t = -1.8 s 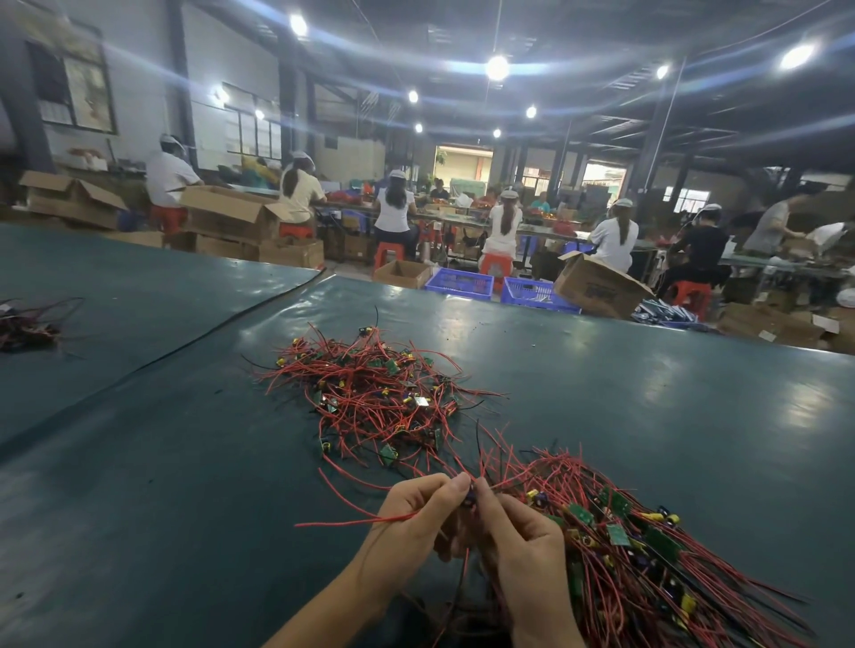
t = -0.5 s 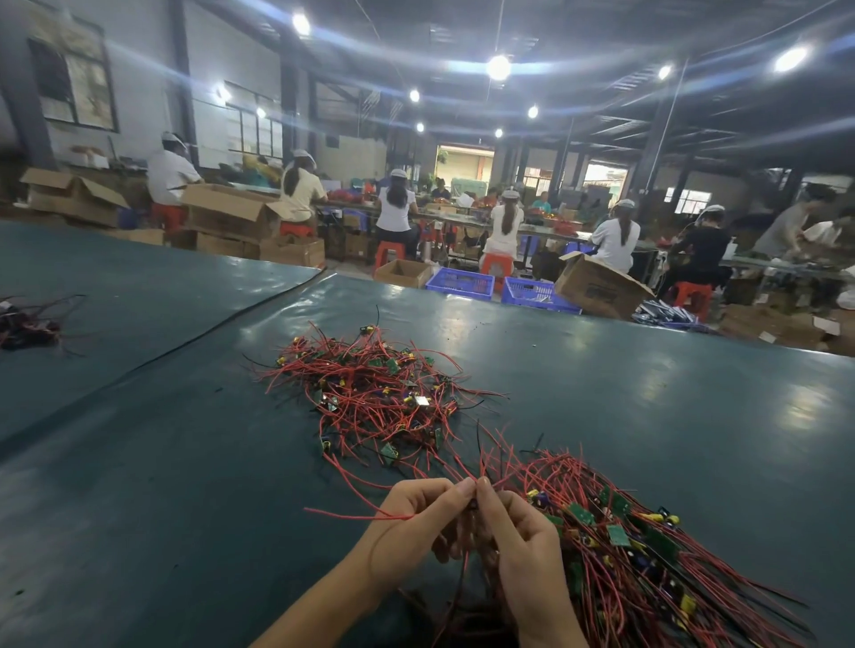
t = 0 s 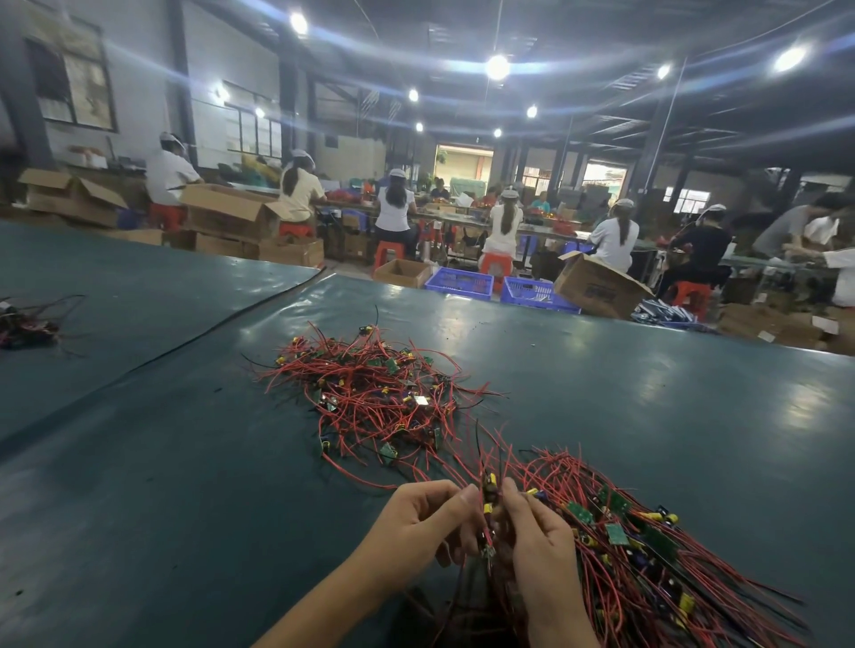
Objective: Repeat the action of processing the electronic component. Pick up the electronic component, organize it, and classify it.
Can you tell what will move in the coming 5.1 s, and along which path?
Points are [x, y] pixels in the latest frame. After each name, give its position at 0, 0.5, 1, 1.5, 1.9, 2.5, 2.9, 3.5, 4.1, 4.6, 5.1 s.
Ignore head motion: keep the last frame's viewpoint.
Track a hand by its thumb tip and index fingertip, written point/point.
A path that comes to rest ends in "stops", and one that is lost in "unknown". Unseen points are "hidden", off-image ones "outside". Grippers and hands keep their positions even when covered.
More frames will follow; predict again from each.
small circuit board with red and black wires: [490, 486] [472, 499] [535, 488] [534, 496] hidden hidden hidden hidden hidden hidden hidden
small circuit board with red and black wires: [325, 444] [325, 444] [325, 444] [325, 444] [325, 444] [325, 444] [325, 444] [325, 444] [344, 455] [453, 560] [463, 500]
left hand: [478, 488]/[482, 525] [464, 484]/[461, 534] [483, 520]/[485, 508] [477, 529]/[491, 532] [483, 521]/[490, 530] [479, 519]/[488, 523] [464, 514]/[471, 509] [431, 513]/[422, 463] [443, 478]/[437, 451] [498, 524]/[511, 514] [456, 464]/[492, 535]
right hand: [499, 479]/[476, 519] [474, 485]/[448, 530] [540, 476]/[534, 483] [537, 489]/[559, 469] [517, 490]/[521, 468] [512, 490]/[509, 473] [509, 493]/[509, 474] [511, 493]/[511, 474] [499, 494]/[507, 472] unknown

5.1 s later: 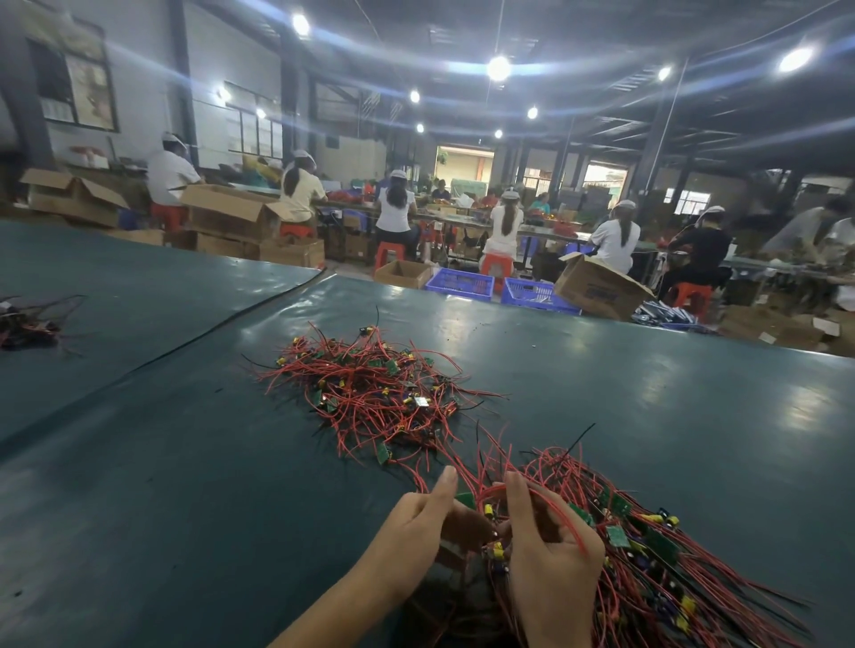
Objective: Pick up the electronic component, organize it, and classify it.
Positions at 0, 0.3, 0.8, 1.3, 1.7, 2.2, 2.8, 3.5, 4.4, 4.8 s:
small circuit board with red and black wires: [464, 501] [462, 483] [474, 497] [471, 492] [474, 493] [478, 500] [474, 494] [440, 451] [466, 505] [477, 475]
left hand: [457, 465]/[492, 536] [455, 461]/[481, 484] [470, 494]/[481, 482] [471, 481]/[488, 498] [475, 499]/[478, 492] [486, 506]/[483, 499] [483, 499]/[483, 491] [440, 457]/[445, 452] [482, 487]/[495, 526] [495, 522]/[507, 501]
right hand: [471, 462]/[462, 471] [540, 476]/[511, 483] [505, 482]/[479, 489] [499, 482]/[475, 471] [497, 478]/[469, 488] [506, 479]/[478, 484] [518, 474]/[489, 479] [593, 474]/[521, 476] [493, 487]/[474, 494] [508, 482]/[492, 493]

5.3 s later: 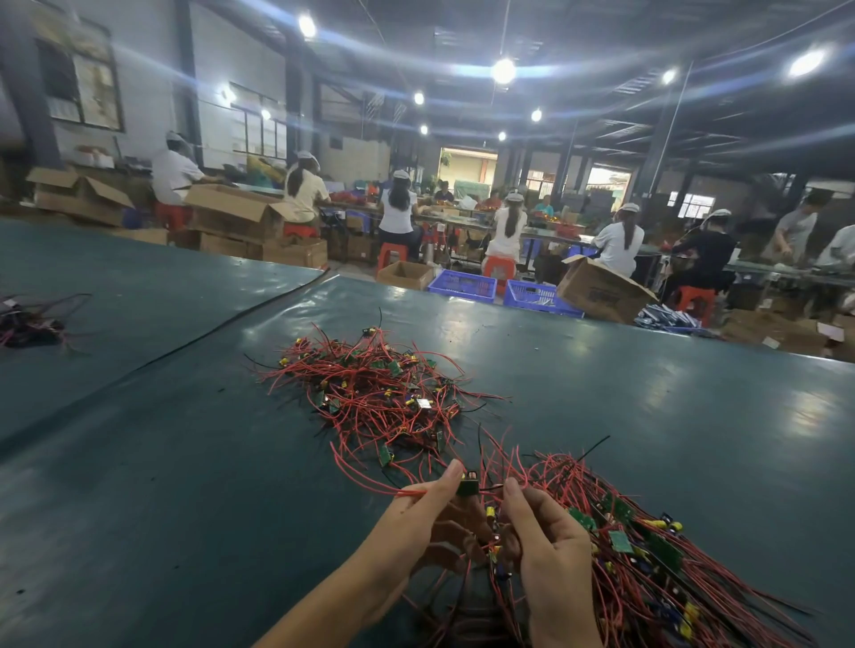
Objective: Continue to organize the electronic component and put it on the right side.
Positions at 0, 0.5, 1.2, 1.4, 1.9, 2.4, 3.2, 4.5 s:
small circuit board with red and black wires: [468, 484] [485, 492] [485, 496] [484, 496] [485, 507] [492, 509] [458, 501] [540, 506]
left hand: [467, 463]/[493, 515] [482, 480]/[502, 513] [479, 485]/[502, 517] [478, 487]/[500, 520] [496, 508]/[493, 539] [491, 502]/[487, 536] [465, 486]/[455, 528] [444, 469]/[436, 470]
right hand: [502, 488]/[488, 508] [494, 488]/[477, 500] [494, 487]/[479, 496] [492, 488]/[481, 490] [489, 491]/[472, 501] [500, 482]/[488, 511] [572, 477]/[535, 486] [554, 472]/[514, 521]

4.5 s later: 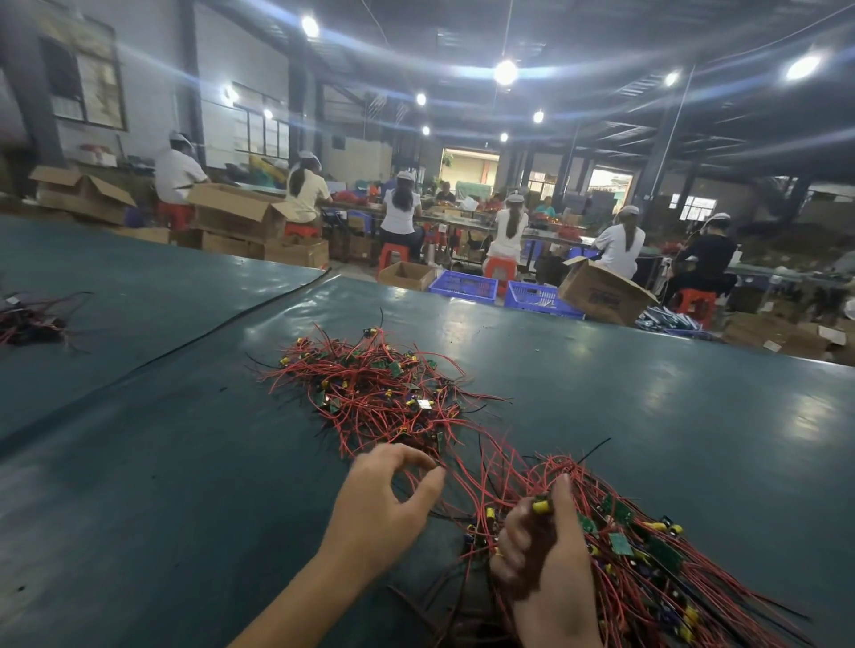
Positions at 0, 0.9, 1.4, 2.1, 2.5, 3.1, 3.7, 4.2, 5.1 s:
small circuit board with red and black wires: hidden hidden [333, 422] [339, 553] [382, 530] [435, 502] [438, 518] [437, 525] [450, 546]
left hand: [444, 470]/[437, 471] [373, 473]/[356, 433] [368, 459]/[374, 446] [495, 522]/[499, 498] [467, 500]/[462, 472] [469, 499]/[457, 483] [476, 511]/[479, 494] [473, 521]/[487, 486] [481, 549]/[498, 498]
right hand: [555, 474]/[514, 522] [571, 490]/[534, 499] [570, 490]/[531, 500] [452, 523]/[443, 524] [489, 487]/[471, 486] [483, 493]/[477, 488] [478, 498]/[469, 490] [471, 510]/[468, 498] [467, 522]/[466, 497]

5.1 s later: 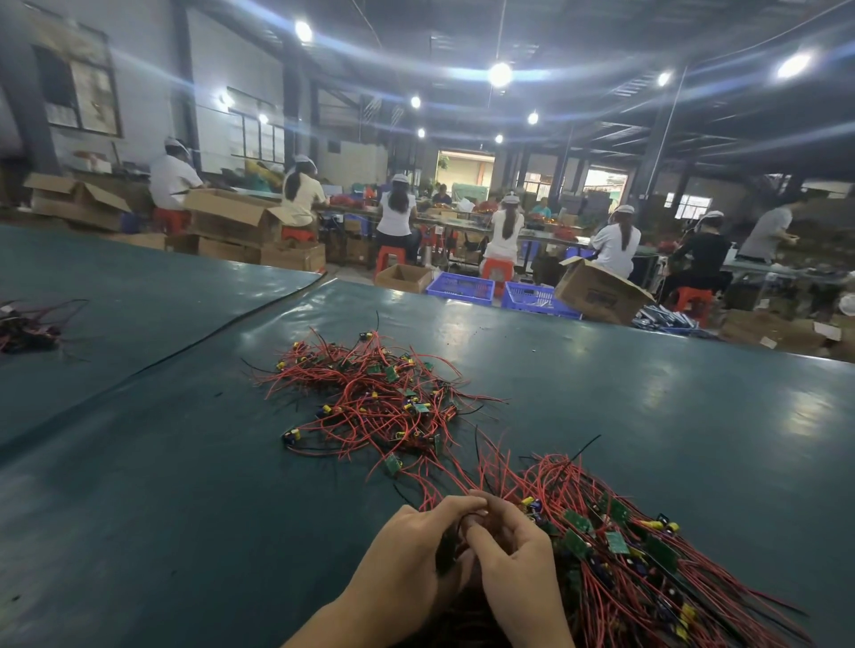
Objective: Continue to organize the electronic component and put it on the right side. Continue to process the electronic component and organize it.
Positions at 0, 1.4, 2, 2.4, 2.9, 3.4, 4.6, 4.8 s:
small circuit board with red and black wires: [448, 548] [480, 513] [492, 516] [486, 509] [478, 517] [465, 517] [455, 524] [461, 523]
left hand: [479, 550]/[495, 499] [456, 477]/[449, 559] [473, 499]/[469, 505] [469, 496]/[464, 498] [480, 496]/[479, 530] [477, 504]/[458, 547] [478, 501]/[457, 542] [481, 495]/[462, 541]
right hand: [464, 524]/[463, 499] [498, 492]/[498, 491] [510, 485]/[531, 490] [494, 485]/[473, 500] [484, 495]/[464, 486] [515, 485]/[493, 486] [535, 480]/[507, 484] [493, 489]/[472, 490]

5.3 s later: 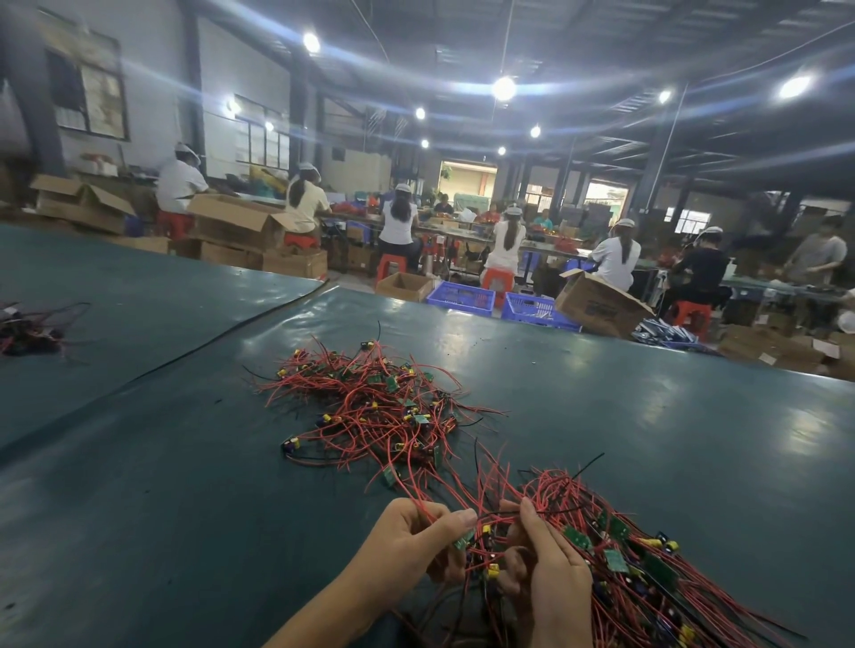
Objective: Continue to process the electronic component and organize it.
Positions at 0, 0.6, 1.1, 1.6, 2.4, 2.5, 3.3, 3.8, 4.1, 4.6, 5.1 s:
small circuit board with red and black wires: [464, 538] [463, 526] [468, 506] [456, 522] hidden hidden [364, 580] [363, 581] [361, 581] hidden hidden
left hand: [480, 508]/[468, 560] [468, 491]/[470, 548] [457, 499]/[472, 494] [492, 542]/[484, 522] [469, 497]/[488, 531] [463, 495]/[484, 526] [468, 512]/[478, 532] [456, 512]/[469, 528] [449, 495]/[477, 510] [479, 507]/[471, 558] [478, 494]/[471, 542]
right hand: [513, 501]/[491, 506] [484, 504]/[469, 511] [476, 511]/[471, 503] [480, 518]/[466, 509] [500, 514]/[489, 515] [499, 506]/[484, 532] [475, 510]/[452, 535] [456, 518]/[457, 566] [453, 517]/[445, 560] [509, 500]/[489, 511] [482, 501]/[465, 515]

